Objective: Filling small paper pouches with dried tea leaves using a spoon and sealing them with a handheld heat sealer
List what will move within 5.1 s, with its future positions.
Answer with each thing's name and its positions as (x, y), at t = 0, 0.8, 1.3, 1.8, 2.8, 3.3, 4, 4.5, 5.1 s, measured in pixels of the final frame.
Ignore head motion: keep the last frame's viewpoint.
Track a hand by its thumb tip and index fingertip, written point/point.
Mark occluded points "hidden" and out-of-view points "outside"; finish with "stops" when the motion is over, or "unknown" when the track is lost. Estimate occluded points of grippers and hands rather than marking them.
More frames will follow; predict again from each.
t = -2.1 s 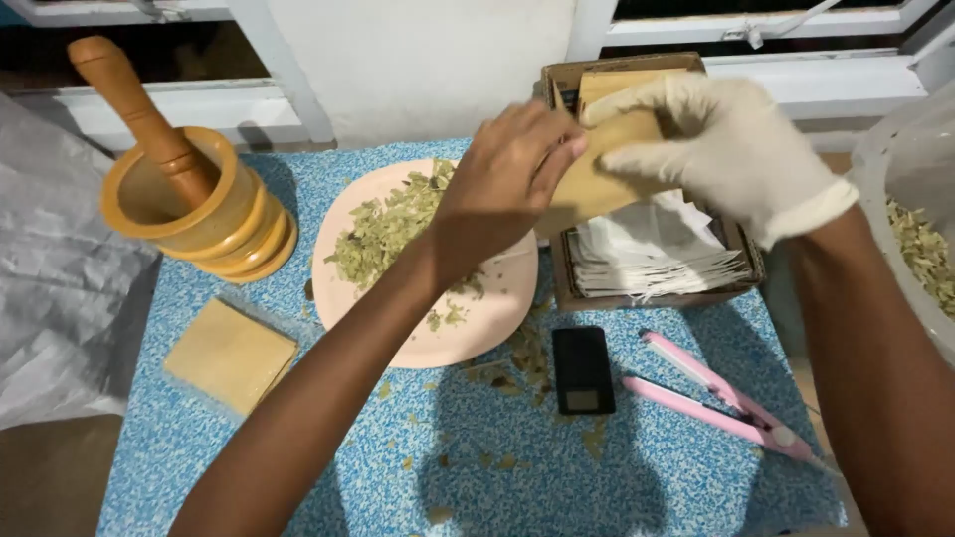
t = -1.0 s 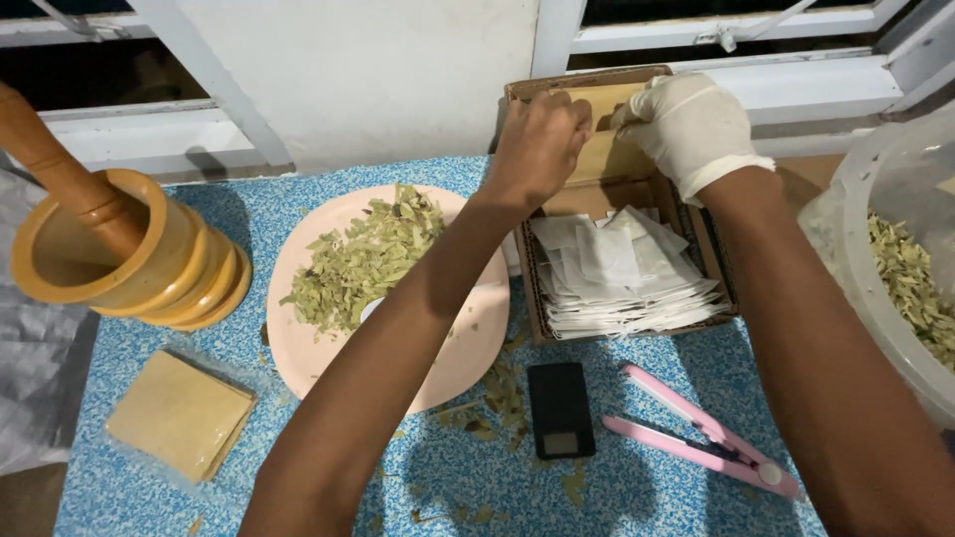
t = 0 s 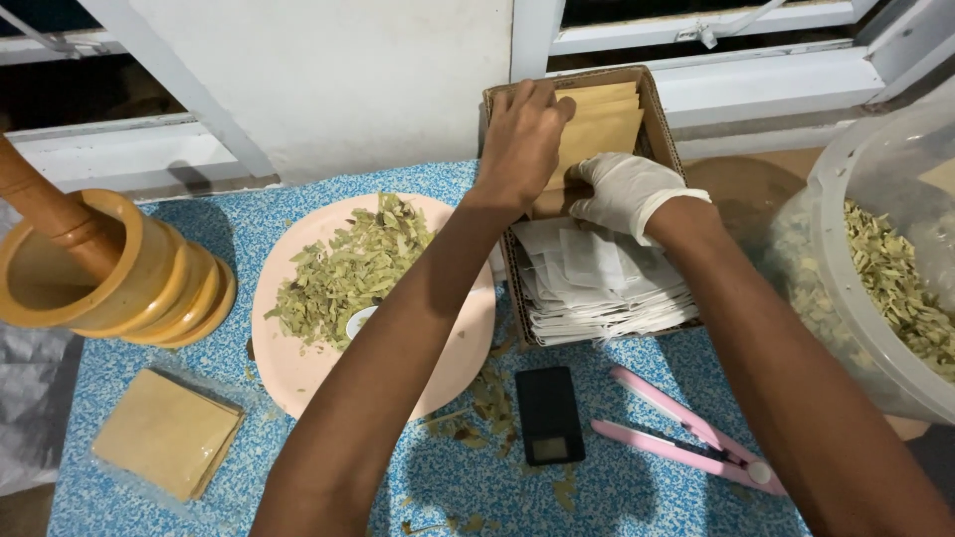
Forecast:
white tea bag with string: (592, 261) (592, 261) (587, 264) (576, 254) (424, 417) (430, 421) (421, 436) stops
left hand: (532, 130)/(563, 113) (574, 207)/(565, 213) (576, 250)/(568, 248) (524, 262)/(567, 223) (414, 402)/(420, 392) (423, 404)/(425, 396) (434, 417)/(416, 405) (428, 412)/(407, 402) (430, 417)/(425, 407)
right hand: (571, 207)/(582, 207) (587, 231)/(579, 213) (594, 241)/(598, 222) (587, 221)/(594, 193) (431, 395)/(428, 377) (450, 405)/(447, 390) (455, 417)/(447, 407) (455, 404)/(444, 397) (442, 416)/(435, 399)

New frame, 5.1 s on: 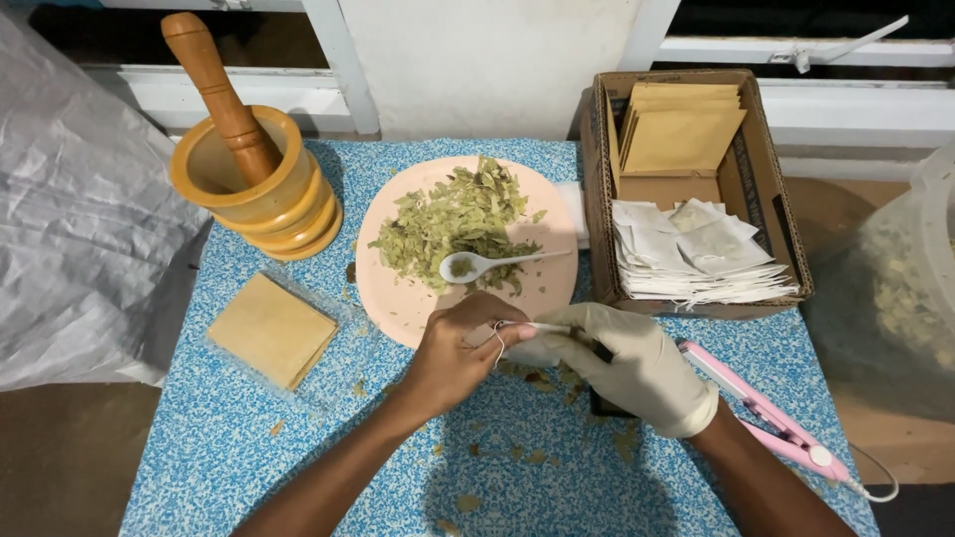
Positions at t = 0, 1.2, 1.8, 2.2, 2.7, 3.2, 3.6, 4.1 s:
white tea bag with string: (534, 343) (547, 350) (555, 334) (542, 344) (543, 339) (540, 335) stops
left hand: (530, 336)/(526, 329) (513, 315)/(522, 313) (499, 305)/(509, 275) (534, 347)/(538, 330) (532, 336)/(524, 317) (521, 320)/(520, 315) stops
right hand: (545, 335)/(540, 319) (550, 338)/(548, 321) (565, 327)/(564, 315) (544, 339)/(550, 320) (561, 327)/(549, 312) (563, 321)/(551, 306) (559, 320)/(547, 303) (550, 325)/(551, 296)

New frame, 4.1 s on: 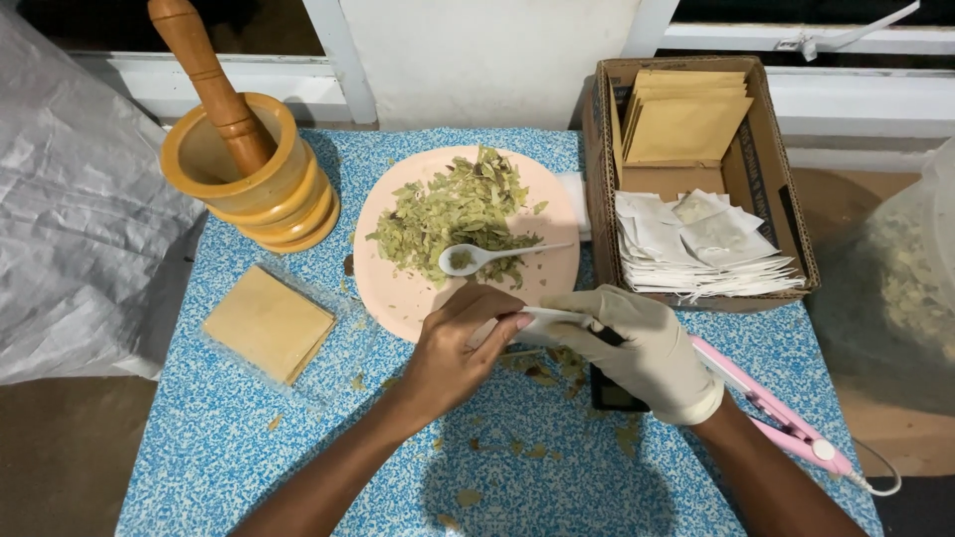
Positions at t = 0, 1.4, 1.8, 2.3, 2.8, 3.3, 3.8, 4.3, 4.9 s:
right hand: (552, 318)/(552, 288) (563, 315)/(557, 300) (560, 316)/(557, 297) (560, 316)/(553, 300) (564, 315)/(561, 305) (553, 324)/(554, 309) (559, 321)/(557, 304) (566, 318)/(561, 303) (573, 309)/(564, 292)

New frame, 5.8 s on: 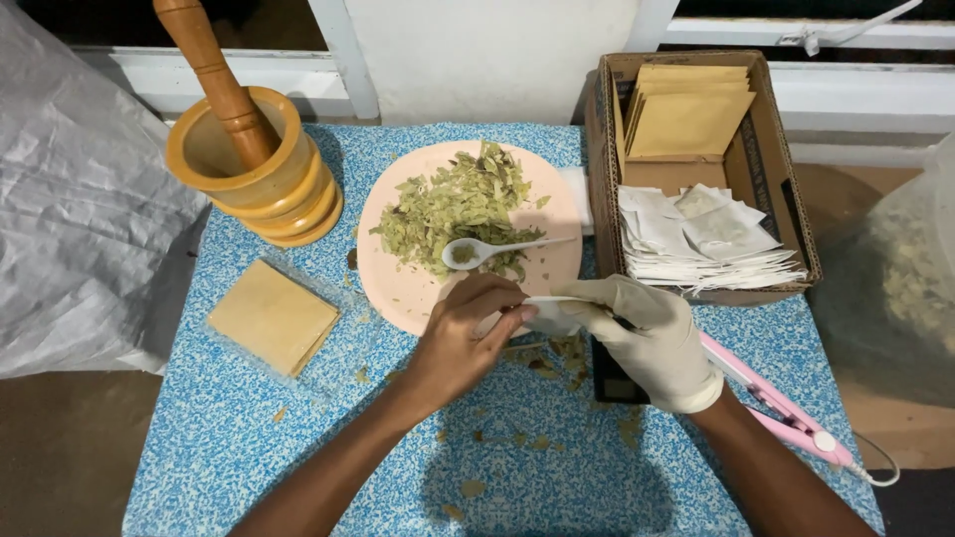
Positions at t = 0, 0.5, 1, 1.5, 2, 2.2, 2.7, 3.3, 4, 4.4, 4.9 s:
pink handheld heat sealer: (771, 409) (771, 409) (743, 392) (738, 392) (630, 320) (594, 309) (603, 325) stops
left hand: (531, 310)/(526, 303) (523, 310)/(520, 296) (523, 310)/(522, 298) (525, 313)/(524, 301) (524, 313)/(525, 303) (513, 314)/(524, 305) (527, 332)/(538, 316) (529, 333)/(540, 320) (529, 323)/(533, 329) stops
right hand: (574, 299)/(569, 283) (667, 339)/(681, 275) (700, 418)/(739, 334) (703, 425)/(724, 344) (585, 356)/(630, 291) (557, 333)/(540, 263) (562, 352)/(557, 280) (569, 357)/(573, 304) (565, 350)/(594, 323) (564, 350)/(588, 323) (570, 347)/(598, 324)

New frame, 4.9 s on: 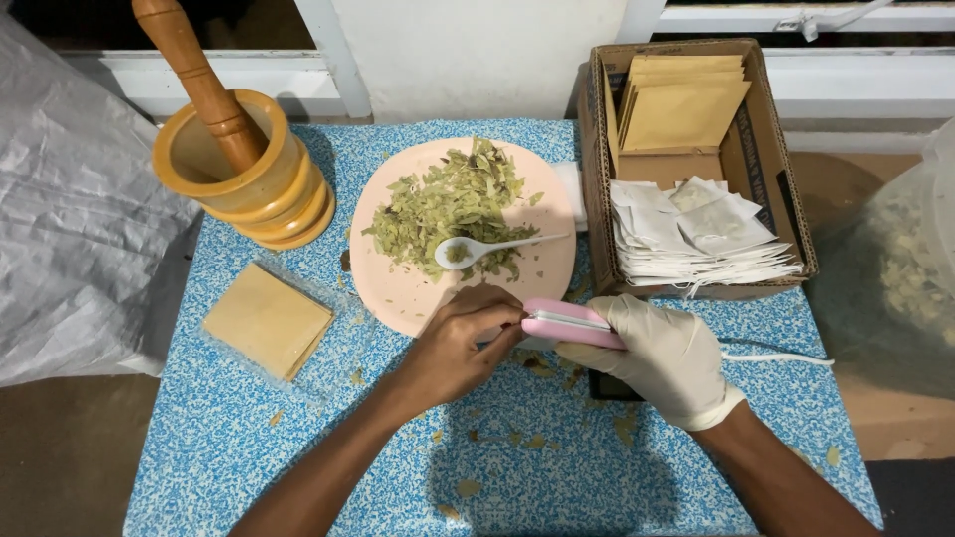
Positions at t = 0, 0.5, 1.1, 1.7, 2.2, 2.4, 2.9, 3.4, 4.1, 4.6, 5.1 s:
left hand: (521, 324)/(525, 330) (523, 322)/(523, 332) (529, 325)/(529, 331) (527, 324)/(528, 325) (530, 328)/(531, 329) (529, 325)/(528, 326) (528, 327)/(532, 326) (527, 322)/(533, 321) (531, 331)/(531, 328) (531, 332)/(527, 329) (531, 328)/(537, 298)
right hand: (562, 346)/(590, 323) (567, 346)/(591, 328) (568, 343)/(602, 332) (567, 343)/(603, 330) (570, 334)/(605, 324) (571, 340)/(601, 329) (569, 336)/(602, 326) (568, 336)/(602, 326) (576, 331)/(607, 326) stops

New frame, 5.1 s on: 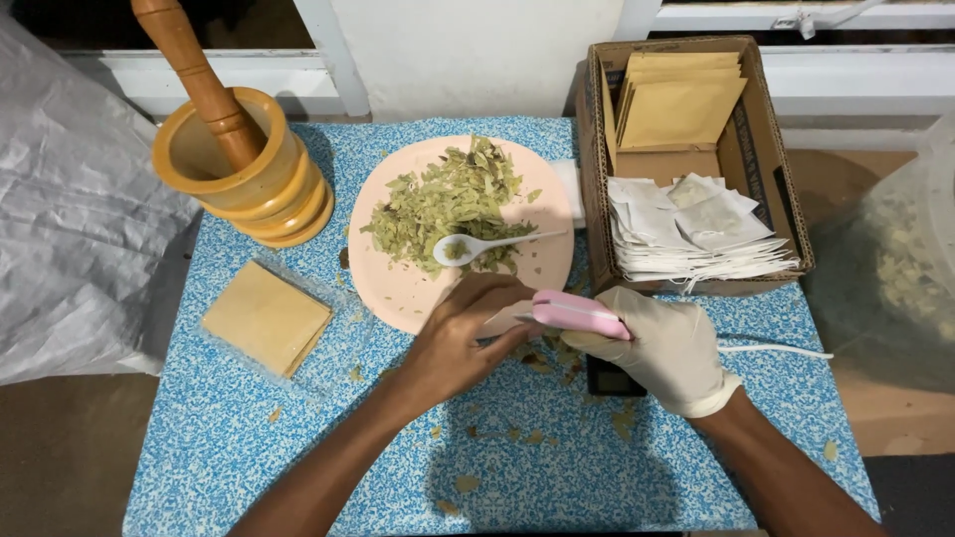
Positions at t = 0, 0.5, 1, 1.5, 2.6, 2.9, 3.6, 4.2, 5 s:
left hand: (529, 324)/(535, 294) (526, 320)/(538, 314) (527, 322)/(534, 315) (528, 322)/(531, 316) (521, 338)/(522, 332) (523, 330)/(525, 327) (527, 323)/(531, 318) (523, 335)/(528, 327) (534, 336)/(535, 327)

